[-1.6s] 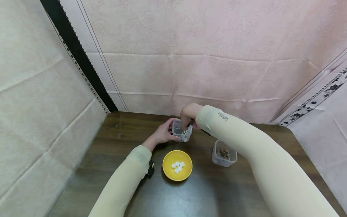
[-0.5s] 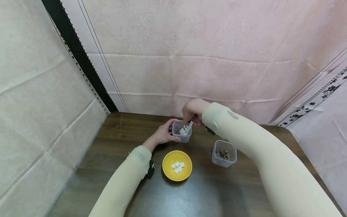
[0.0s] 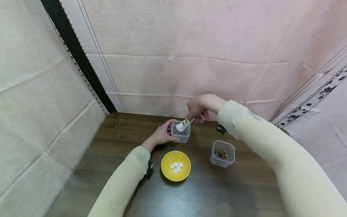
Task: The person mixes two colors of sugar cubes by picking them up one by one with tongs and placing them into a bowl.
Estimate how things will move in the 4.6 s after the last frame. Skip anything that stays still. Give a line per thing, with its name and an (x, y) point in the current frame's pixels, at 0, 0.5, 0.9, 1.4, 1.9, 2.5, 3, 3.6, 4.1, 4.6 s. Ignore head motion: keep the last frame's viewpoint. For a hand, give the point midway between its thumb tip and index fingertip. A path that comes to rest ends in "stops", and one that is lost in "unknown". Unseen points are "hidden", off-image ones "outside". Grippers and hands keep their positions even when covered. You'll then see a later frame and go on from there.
white patterned tongs: (187, 123) (189, 125) (193, 133) (194, 140) (192, 151) (189, 157) (186, 162) (188, 158) (193, 153) (199, 150)
white sugar cube: (178, 127) (179, 132) (183, 139) (184, 146) (182, 157) (182, 165) (179, 167) (180, 167) (180, 167) hidden
right hand: (194, 120) (198, 125) (203, 132) (205, 140) (202, 149) (195, 155) (190, 159) (192, 156) (202, 151) (210, 148)

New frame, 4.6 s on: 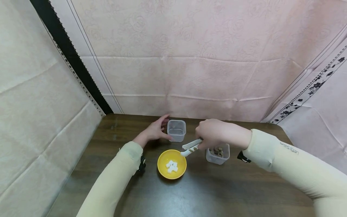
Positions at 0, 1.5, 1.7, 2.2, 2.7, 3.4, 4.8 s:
white patterned tongs: (192, 147) (224, 149) (227, 148) (230, 147) (231, 147) (232, 147) (224, 142)
clear container of brown sugar cubes: (217, 154) (217, 154) (217, 154) (217, 154) (217, 154) (221, 152) (213, 146)
left hand: (170, 126) (199, 138) (203, 141) (208, 145) (211, 147) (214, 149) (207, 144)
right hand: (203, 145) (236, 149) (239, 149) (241, 149) (241, 150) (241, 150) (233, 144)

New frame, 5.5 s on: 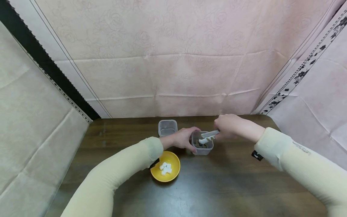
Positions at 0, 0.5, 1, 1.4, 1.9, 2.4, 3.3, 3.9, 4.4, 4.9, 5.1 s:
white patterned tongs: (210, 136) (205, 137) (203, 137) (202, 137) (201, 137) (200, 137) (202, 137) (211, 136) (209, 141) (197, 153) (191, 157)
brown sugar cube: hidden hidden hidden hidden hidden hidden hidden hidden hidden (184, 155) (178, 159)
right hand: (219, 136) (214, 136) (210, 137) (210, 137) (209, 137) (205, 137) (207, 137) (219, 137) (221, 142) (210, 154) (203, 157)

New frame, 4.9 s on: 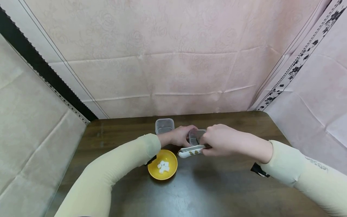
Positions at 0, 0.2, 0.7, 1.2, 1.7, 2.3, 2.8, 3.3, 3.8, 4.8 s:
white patterned tongs: (193, 151) (187, 155) (181, 160) (178, 161) (179, 161) (180, 160) (183, 160) (189, 162) (194, 163) (197, 162)
brown sugar cube: (179, 153) (173, 157) (169, 163) (169, 165) (171, 166) stops
right hand: (205, 151) (198, 154) (190, 158) (187, 159) (185, 158) (186, 158) (192, 158) (199, 162) (204, 164) (207, 163)

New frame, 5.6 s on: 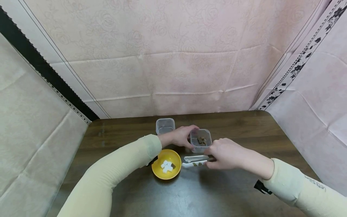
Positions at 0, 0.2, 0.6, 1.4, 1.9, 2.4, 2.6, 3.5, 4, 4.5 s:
white patterned tongs: (198, 161) (198, 161) (198, 160) (198, 159) (197, 159) (195, 159) (195, 159) (189, 161) (185, 163) (185, 164)
right hand: (208, 162) (208, 162) (208, 161) (208, 160) (206, 161) (204, 161) (204, 160) (198, 161) (194, 164) (194, 164)

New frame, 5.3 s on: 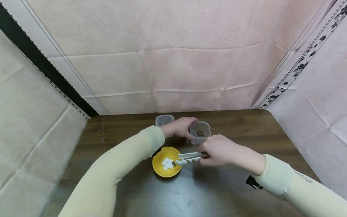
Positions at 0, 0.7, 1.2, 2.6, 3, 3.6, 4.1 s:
white patterned tongs: (191, 158) (199, 151) (207, 138) (202, 122) (199, 123) (197, 124) (195, 124)
clear container of brown sugar cubes: (200, 133) (197, 129) stops
right hand: (202, 159) (210, 152) (218, 141) (208, 122) (204, 122) (202, 122) (200, 123)

